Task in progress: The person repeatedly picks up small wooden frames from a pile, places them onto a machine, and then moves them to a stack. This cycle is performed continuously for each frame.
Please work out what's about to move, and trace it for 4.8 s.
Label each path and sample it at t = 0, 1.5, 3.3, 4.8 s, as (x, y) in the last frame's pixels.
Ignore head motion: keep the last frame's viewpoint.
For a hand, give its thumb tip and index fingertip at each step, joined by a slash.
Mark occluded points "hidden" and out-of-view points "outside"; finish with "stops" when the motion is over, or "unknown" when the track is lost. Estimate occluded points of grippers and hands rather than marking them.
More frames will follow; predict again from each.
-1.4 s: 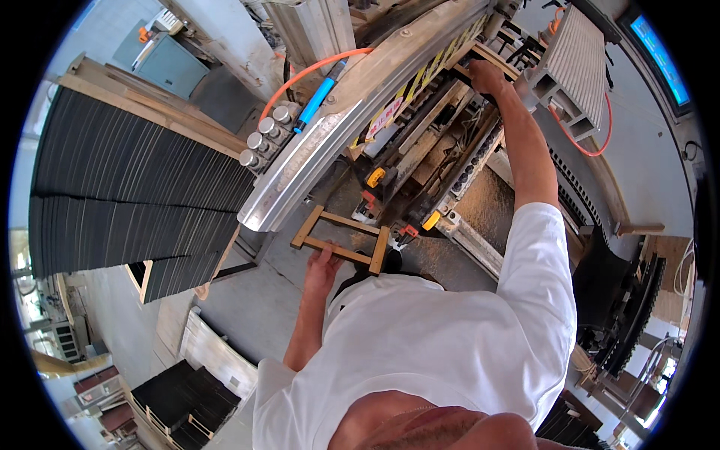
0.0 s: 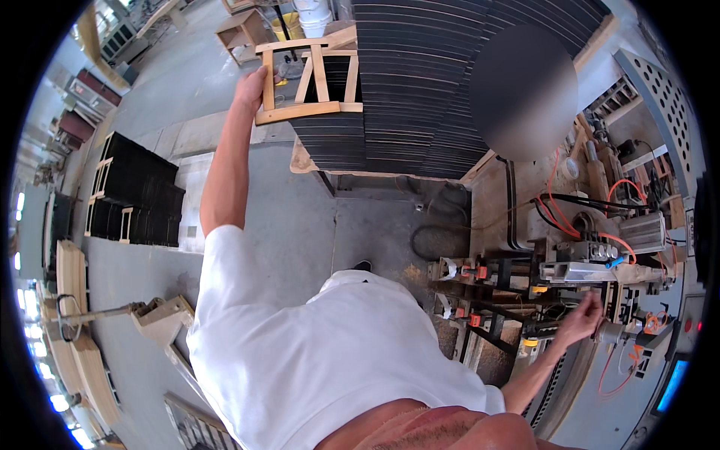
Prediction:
small wooden frame: (309, 81) (321, 89) stops
small wooden frame: (613, 301) (613, 301) (585, 323) (502, 294)
small wooden frame: hidden outside (589, 334) (614, 302)
left hand: (267, 68)/(275, 70) (454, 322)/(455, 319) (565, 314)/(569, 314) (466, 279)/(469, 276)
right hand: (589, 294)/(593, 292) (401, 444)/(404, 449) (568, 338)/(575, 337) (600, 303)/(604, 297)

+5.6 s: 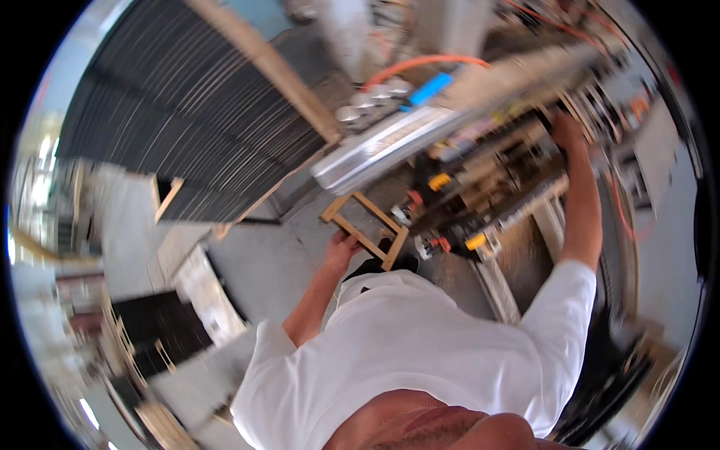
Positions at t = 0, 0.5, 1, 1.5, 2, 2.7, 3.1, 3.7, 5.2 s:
small wooden frame: (363, 228) (330, 222) (168, 221) (179, 165) (160, 181) (161, 189) stops
small wooden frame: (568, 118) (569, 124) (570, 135) (570, 135) (570, 135) (570, 135) (570, 135) (570, 135) (482, 210)
small wooden frame: hidden hidden hidden hidden (432, 416) (452, 416) (468, 421) (479, 411) (558, 157)
left hand: (355, 234)/(357, 229) (313, 233)/(314, 226) (148, 240)/(154, 230) (161, 173)/(162, 174) (184, 190)/(174, 177) (254, 211)/(254, 197) (420, 265)/(429, 251) (546, 145)/(539, 150) (454, 213)/(460, 204)
right hand: (557, 126)/(558, 121) (562, 137)/(563, 123) (555, 106)/(563, 103) (389, 225)/(392, 218) (428, 281)/(435, 276) (444, 397)/(453, 401) (455, 414)/(465, 415) (472, 409)/(483, 407) (537, 162)/(538, 150)

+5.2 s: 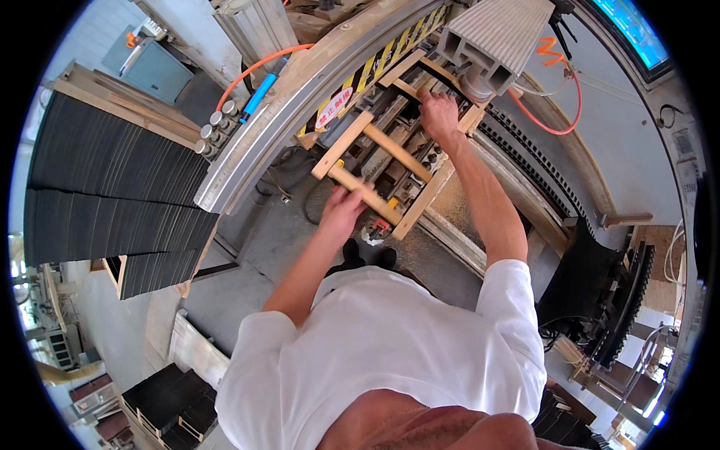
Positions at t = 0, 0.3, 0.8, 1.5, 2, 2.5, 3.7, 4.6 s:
small wooden frame: (377, 175) (342, 220) (297, 230) (295, 227) (311, 236) (300, 239) (117, 254) (108, 292)
small wooden frame: (433, 92) (439, 71) (451, 59) (452, 62) (450, 61) (452, 59) (423, 85) (423, 85)
left hand: (359, 190)/(363, 180) (322, 241)/(328, 229) (285, 246)/(292, 241) (282, 239)/(286, 235) (304, 248)/(306, 245) (297, 251)/(299, 248) (111, 263)/(115, 261) (131, 271)/(119, 264)
right hand: (427, 109)/(423, 97) (429, 94)/(427, 86) (446, 71)/(444, 65) (444, 72)/(441, 67) (442, 70)/(438, 63) (435, 66)/(433, 62) (321, 220)/(321, 215) (349, 313)/(353, 309)

